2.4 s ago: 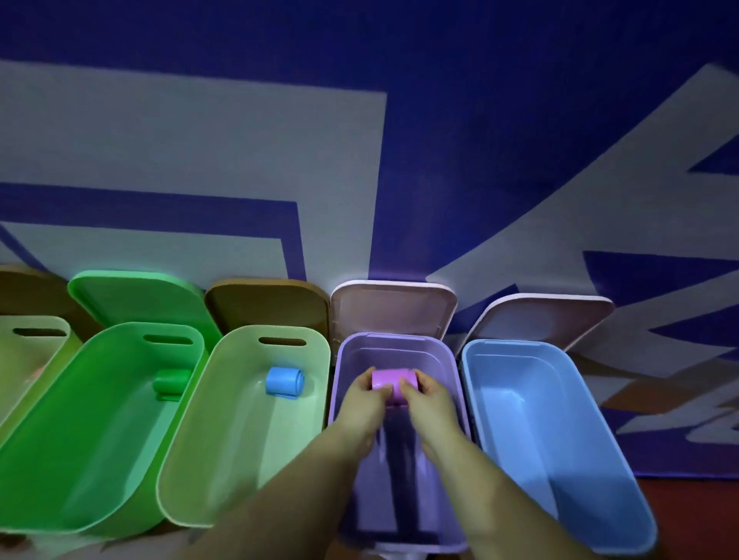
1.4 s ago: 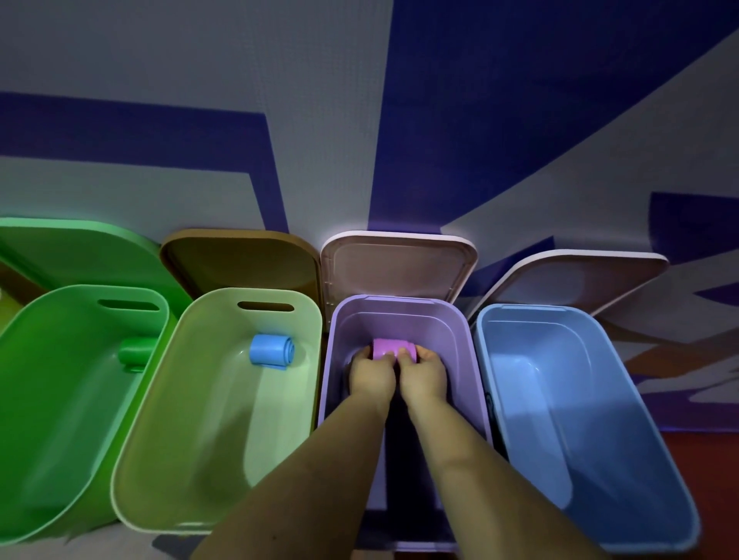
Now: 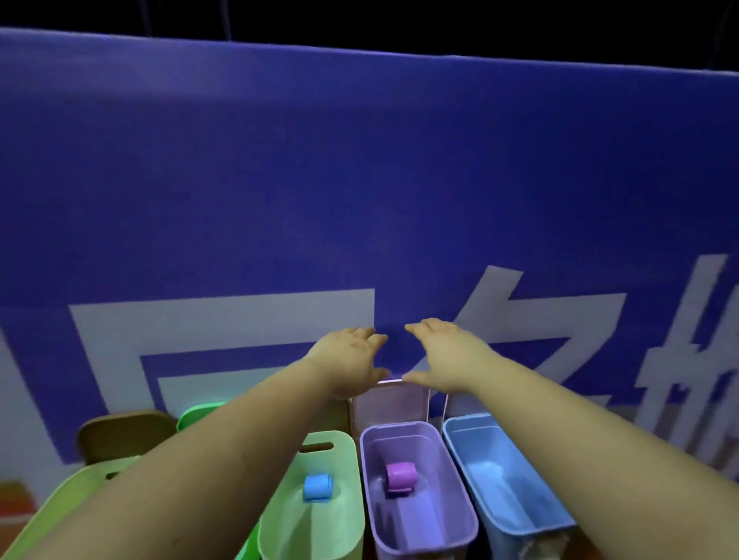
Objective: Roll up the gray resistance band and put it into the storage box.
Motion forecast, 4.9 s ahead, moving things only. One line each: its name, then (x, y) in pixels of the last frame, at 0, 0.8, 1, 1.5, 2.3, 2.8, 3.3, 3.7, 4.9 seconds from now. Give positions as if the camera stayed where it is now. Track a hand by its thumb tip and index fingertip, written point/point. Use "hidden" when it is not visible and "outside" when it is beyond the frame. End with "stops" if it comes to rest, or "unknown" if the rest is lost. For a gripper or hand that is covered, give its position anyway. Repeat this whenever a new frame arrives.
left hand: (392, 364)/(389, 327) (466, 526)/(464, 471) outside/(498, 554) outside outside outside outside unknown
right hand: (399, 372)/(404, 318) (480, 550)/(494, 479) outside/(522, 557) outside outside outside outside unknown

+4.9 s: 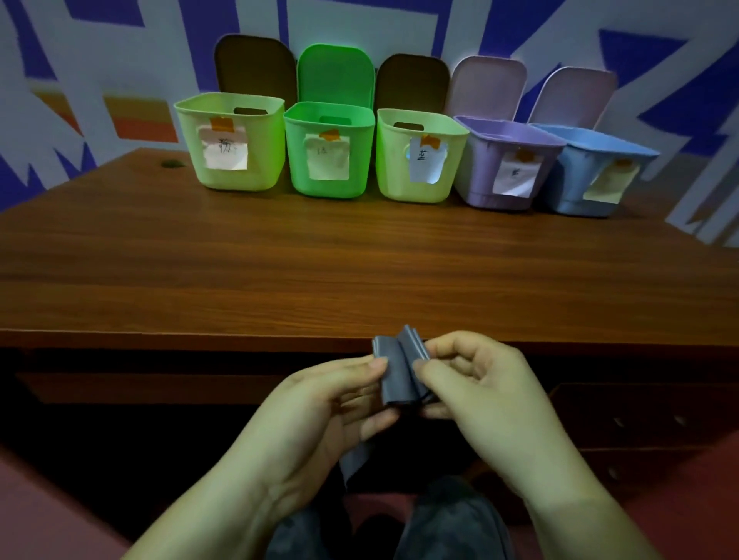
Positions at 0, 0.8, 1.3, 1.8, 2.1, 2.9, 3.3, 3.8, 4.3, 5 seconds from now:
gray resistance band: (401, 381) (379, 373) (373, 390) (371, 383) (374, 383) (376, 371) (371, 376) (369, 387) (356, 401) (351, 424)
left hand: (384, 368)/(409, 361) (376, 368)/(385, 358) (385, 358)/(379, 357) (375, 359)/(372, 360) (382, 354)/(378, 361) (386, 351)/(384, 355) (382, 350)/(375, 358) (384, 354)/(380, 361) (365, 356)/(363, 365) (378, 356)/(383, 365)
right hand: (405, 366)/(403, 364) (401, 343)/(398, 350) (382, 351)/(378, 357) (391, 358)/(389, 361) (390, 355)/(386, 354) (388, 354)/(376, 359) (401, 340)/(397, 340) (386, 347)/(370, 360) (405, 337)/(398, 352) (375, 354)/(370, 367)

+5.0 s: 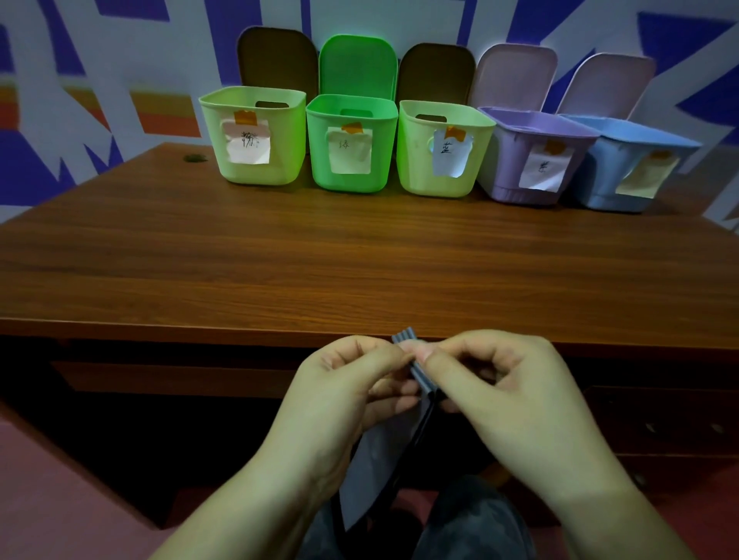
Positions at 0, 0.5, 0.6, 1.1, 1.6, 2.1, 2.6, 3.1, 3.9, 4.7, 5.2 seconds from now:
gray resistance band: (402, 425) (409, 384) (419, 365) (455, 236) (447, 211) (434, 208) (430, 246) (419, 264) (402, 293) (400, 308) (402, 291)
left hand: (413, 353)/(418, 362) (459, 308)/(464, 269) (479, 240)/(509, 231) (546, 32)/(581, 64) (518, 131)/(544, 151) (481, 243)/(497, 265) (458, 348)/(482, 361) (427, 376)/(466, 355) (372, 363)/(366, 380) (397, 204)/(394, 212) (400, 212)/(396, 211)
right hand: (411, 351)/(404, 364) (418, 261)/(419, 253) (425, 190)/(423, 176) outside outside outside (444, 22)/(444, 37) (421, 115)/(427, 125) (407, 168)/(413, 173) (392, 218)/(397, 217) (405, 216)/(405, 210)

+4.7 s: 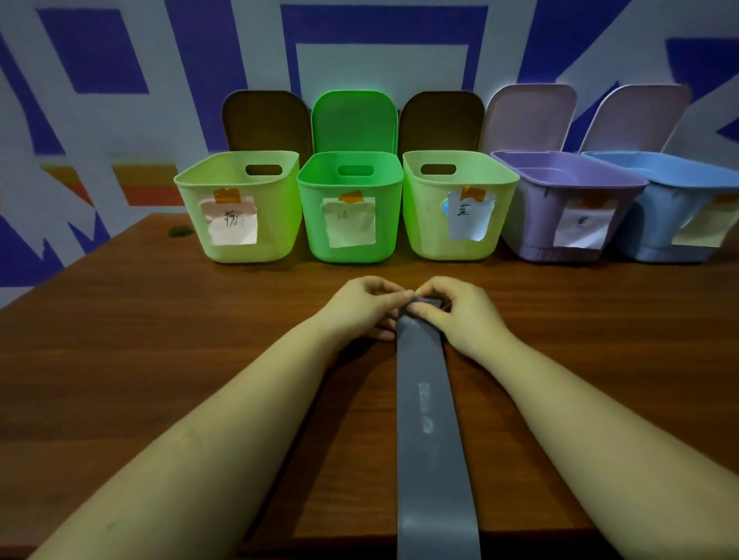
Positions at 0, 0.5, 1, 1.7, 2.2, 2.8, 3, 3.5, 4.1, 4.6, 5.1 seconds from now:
gray resistance band: (427, 427) (427, 406) (429, 422) (429, 420) (430, 422) (430, 427) (431, 433) (432, 439) (431, 440) (432, 448) (431, 446)
left hand: (413, 291)/(409, 298) (416, 300)/(411, 298) (412, 305)/(407, 312) (412, 317)/(415, 305) (407, 326)/(412, 313) (401, 332)/(411, 320) (399, 334)/(410, 325) (412, 332)/(412, 324) (413, 333)/(413, 314) (418, 344)/(417, 331) (419, 358)/(418, 328)
right hand: (407, 305)/(413, 303) (424, 305)/(423, 295) (420, 322)/(426, 318) (421, 315)/(418, 314) (424, 323)/(421, 315) (427, 331)/(426, 320) (431, 333)/(428, 323) (426, 337)/(431, 331) (424, 334)/(429, 332) (424, 349)/(426, 332) (430, 355)/(430, 345)

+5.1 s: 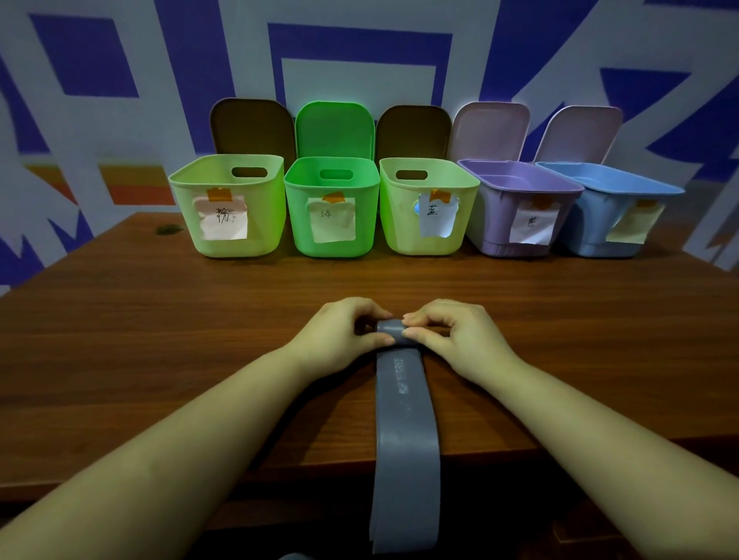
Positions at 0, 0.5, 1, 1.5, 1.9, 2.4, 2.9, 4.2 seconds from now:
gray resistance band: (404, 410) (407, 411) (407, 411) (426, 356) (461, 319) (426, 334) (422, 309) (444, 260)
left hand: (394, 336)/(392, 311) (395, 331)/(396, 323) (395, 340)/(395, 333) (435, 310)/(454, 278) (493, 230)/(538, 214) (473, 191)/(495, 213) (457, 142)/(500, 182) (461, 257)/(496, 221)
right hand: (403, 332)/(403, 324) (403, 347)/(401, 321) (397, 362)/(405, 333) (430, 274)/(441, 235) (455, 223)/(473, 160) (446, 244)/(460, 183) (445, 209)/(430, 134) (474, 170)/(459, 103)

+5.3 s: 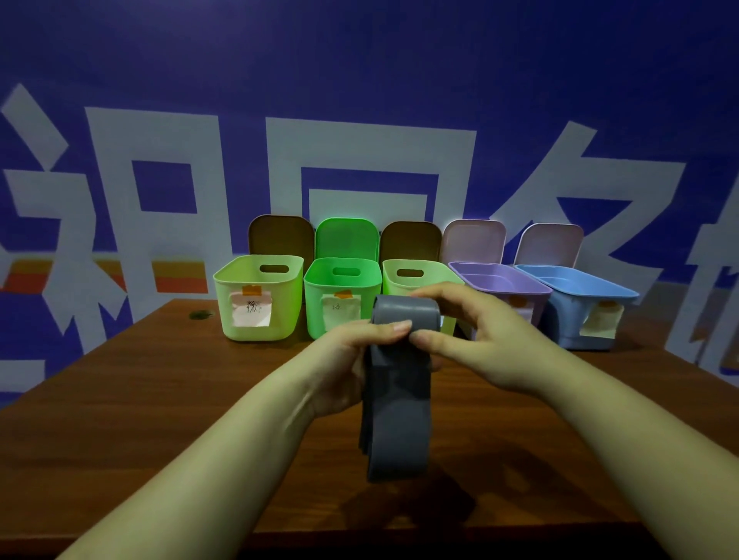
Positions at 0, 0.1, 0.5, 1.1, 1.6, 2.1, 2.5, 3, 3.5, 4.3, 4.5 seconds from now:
gray resistance band: (401, 372) (405, 366) (398, 329) (383, 355) (382, 347) (397, 341) (392, 350) (396, 342) (382, 343) stops
left hand: (422, 349)/(440, 329) (426, 336)/(439, 326) (399, 266)/(425, 286) (389, 331)/(399, 324) (383, 322)/(389, 314) (396, 320)/(395, 298) (395, 324)/(388, 299) (393, 324)/(404, 337) (383, 336)/(392, 333) (389, 342)/(379, 305) (383, 323)/(377, 313)
right hand: (408, 334)/(400, 291) (410, 324)/(402, 282) (400, 303)/(402, 262) (386, 328)/(384, 313) (379, 335)/(390, 310) (396, 324)/(400, 292) (397, 319)/(399, 299) (398, 338)/(401, 317) (384, 344)/(394, 315) (387, 333)/(385, 335) (386, 347)/(390, 327)

